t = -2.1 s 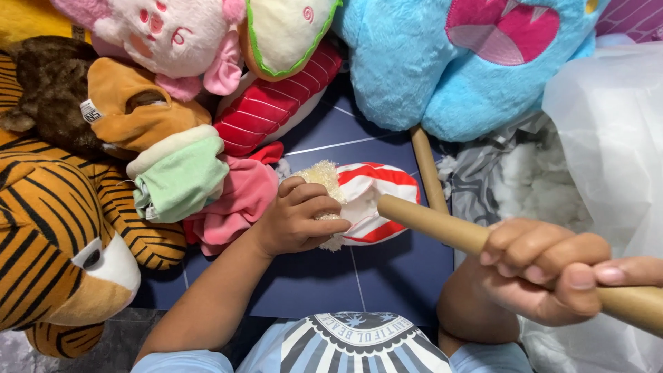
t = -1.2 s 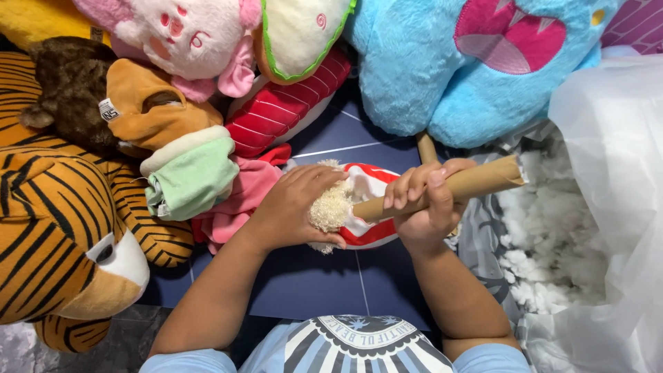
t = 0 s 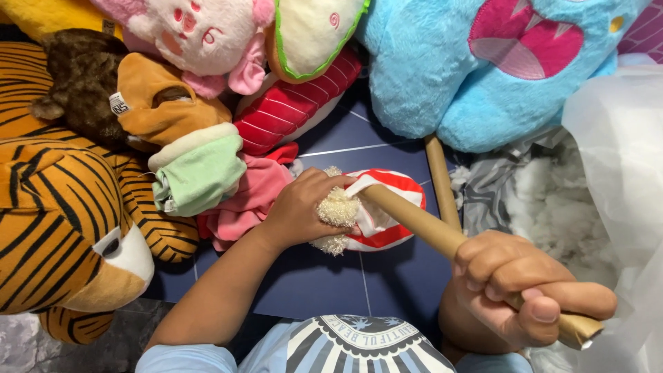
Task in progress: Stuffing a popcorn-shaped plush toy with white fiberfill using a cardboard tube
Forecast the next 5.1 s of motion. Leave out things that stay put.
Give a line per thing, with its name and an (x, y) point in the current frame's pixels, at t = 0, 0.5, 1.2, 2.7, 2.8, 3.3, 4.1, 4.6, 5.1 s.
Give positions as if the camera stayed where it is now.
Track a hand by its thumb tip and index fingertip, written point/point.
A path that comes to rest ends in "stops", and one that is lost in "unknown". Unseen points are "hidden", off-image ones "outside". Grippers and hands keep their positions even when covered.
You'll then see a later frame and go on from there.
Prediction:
brown cardboard tube: (477, 257) (482, 244) (489, 244) (442, 204) (473, 221) (476, 212) (453, 222) (470, 216) (447, 213)
left hand: (356, 233)/(356, 180) (357, 239)/(360, 191) (352, 235)/(354, 189) (362, 241)/(363, 203) (360, 240)/(361, 202) (353, 239)/(357, 196) (349, 235)/(353, 189) (355, 233)/(349, 184) (356, 231)/(349, 185)
right hand: (531, 290)/(541, 295) (494, 227)/(506, 233) (527, 250)/(543, 257) (448, 180)/(458, 191) (498, 195)/(514, 202) (509, 179)/(501, 201) (492, 207)/(477, 222) (529, 199)/(533, 207) (493, 199)/(509, 200)

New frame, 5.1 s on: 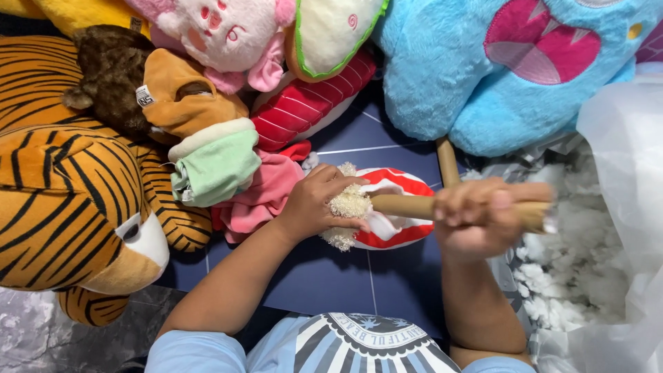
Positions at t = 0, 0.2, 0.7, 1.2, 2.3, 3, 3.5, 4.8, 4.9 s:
red and white striped popcorn plush: (373, 208) (367, 203) (370, 204) (380, 199) (388, 199) (387, 205) (390, 217) stops
brown cardboard tube: (459, 210) (447, 201) (445, 193) (469, 177) (507, 187) (502, 210) (490, 161) (387, 169) (387, 169)
left hand: (366, 227)/(362, 181) (364, 227)/(360, 176) (359, 226)/(361, 174) (368, 240)/(363, 169) (374, 227)/(367, 175) (367, 233)/(368, 183) (363, 241)/(368, 197) (361, 237)/(364, 193) (360, 237)/(364, 193)
right hand: (506, 197)/(522, 199) (485, 181)/(488, 187) (499, 171)/(478, 191) (530, 151)/(521, 163) (557, 159)/(549, 177) (560, 203)/(541, 210) (540, 147)/(529, 147) (472, 203)/(468, 166) (470, 203)/(458, 168)

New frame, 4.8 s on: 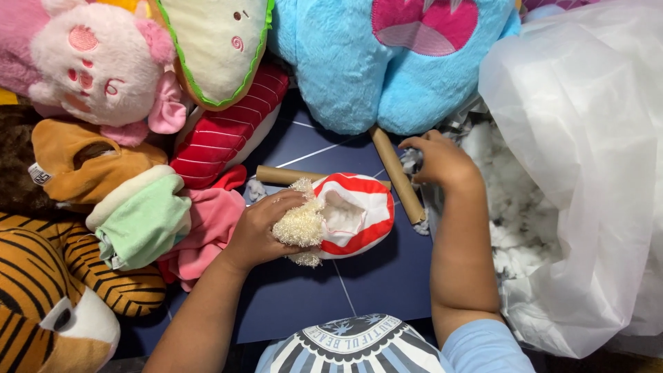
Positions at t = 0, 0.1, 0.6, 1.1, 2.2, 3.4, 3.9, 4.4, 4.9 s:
brown cardboard tube: (321, 178) (321, 178) (321, 178) (321, 178) (321, 178) (321, 178) (321, 178) (306, 179) (368, 141)
small tuft of white fiberfill: (411, 161) (406, 162) (421, 162) (418, 228) (343, 210) stops
right hand: (417, 181)/(404, 147) (416, 182)/(397, 151) (425, 165)/(413, 157) (424, 242)/(417, 207) (362, 228)/(335, 193) (371, 171)/(383, 156) (372, 176)/(387, 137) (349, 183)/(344, 164) (397, 127)/(414, 104)

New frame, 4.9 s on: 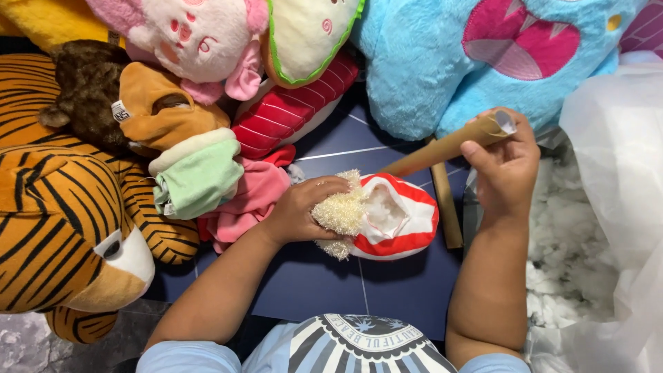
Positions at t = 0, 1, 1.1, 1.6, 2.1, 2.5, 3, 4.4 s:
brown cardboard tube: (445, 148) (530, 226) (475, 209) (445, 192) (439, 203) (423, 209) (445, 220) (496, 234)
left hand: (350, 237)/(348, 192) (347, 239)/(346, 195) (347, 235)/(346, 196) (347, 213)/(341, 194) stops
right hand: (464, 141)/(487, 121) (612, 223)/(656, 208) (522, 199)/(557, 190) (462, 174)/(481, 183) (459, 178)/(466, 191) (437, 186)/(454, 193) (472, 197)/(491, 202) (546, 214)/(572, 220)

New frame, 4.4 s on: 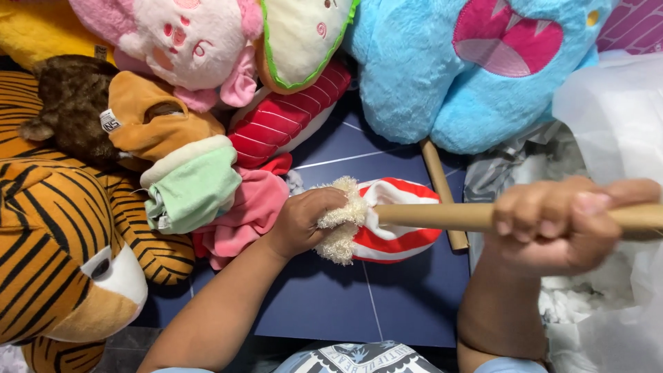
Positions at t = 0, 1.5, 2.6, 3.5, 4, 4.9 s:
brown cardboard tube: (523, 219) (436, 206) (521, 254) (517, 255) (520, 238) (508, 228)
left hand: (348, 224)/(344, 206) (348, 224)/(344, 205) (347, 224)/(345, 213) (348, 231)/(351, 225) (347, 227)/(345, 220) (348, 228)/(342, 213)
right hand: (562, 201)/(593, 202) (448, 191)/(471, 194) (525, 245)/(527, 275) (510, 234)/(541, 239) (552, 225)/(567, 227) (523, 213)/(524, 230)

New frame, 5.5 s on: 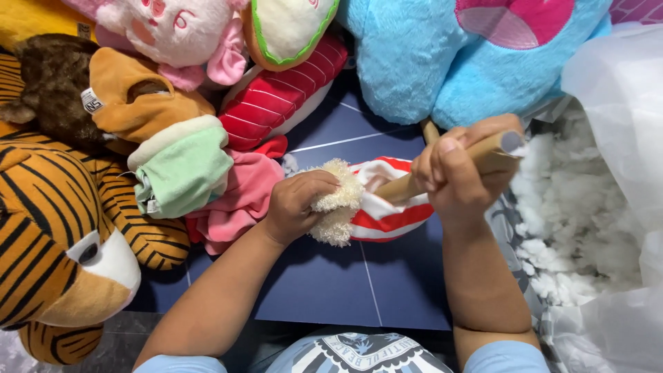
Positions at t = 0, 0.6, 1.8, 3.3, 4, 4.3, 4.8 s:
brown cardboard tube: (448, 170) (504, 221) (497, 208) (438, 197) (511, 231) (516, 232) (528, 241)
left hand: (348, 213)/(333, 193) (333, 196)/(335, 194) (345, 207)/(331, 189) (349, 214)/(338, 196) stops
right hand: (449, 146)/(468, 153) (510, 201)/(542, 206) (512, 193)/(526, 207) (445, 186)/(467, 187) (523, 224)/(565, 238) (530, 220)/(550, 238) (552, 237)/(540, 264)

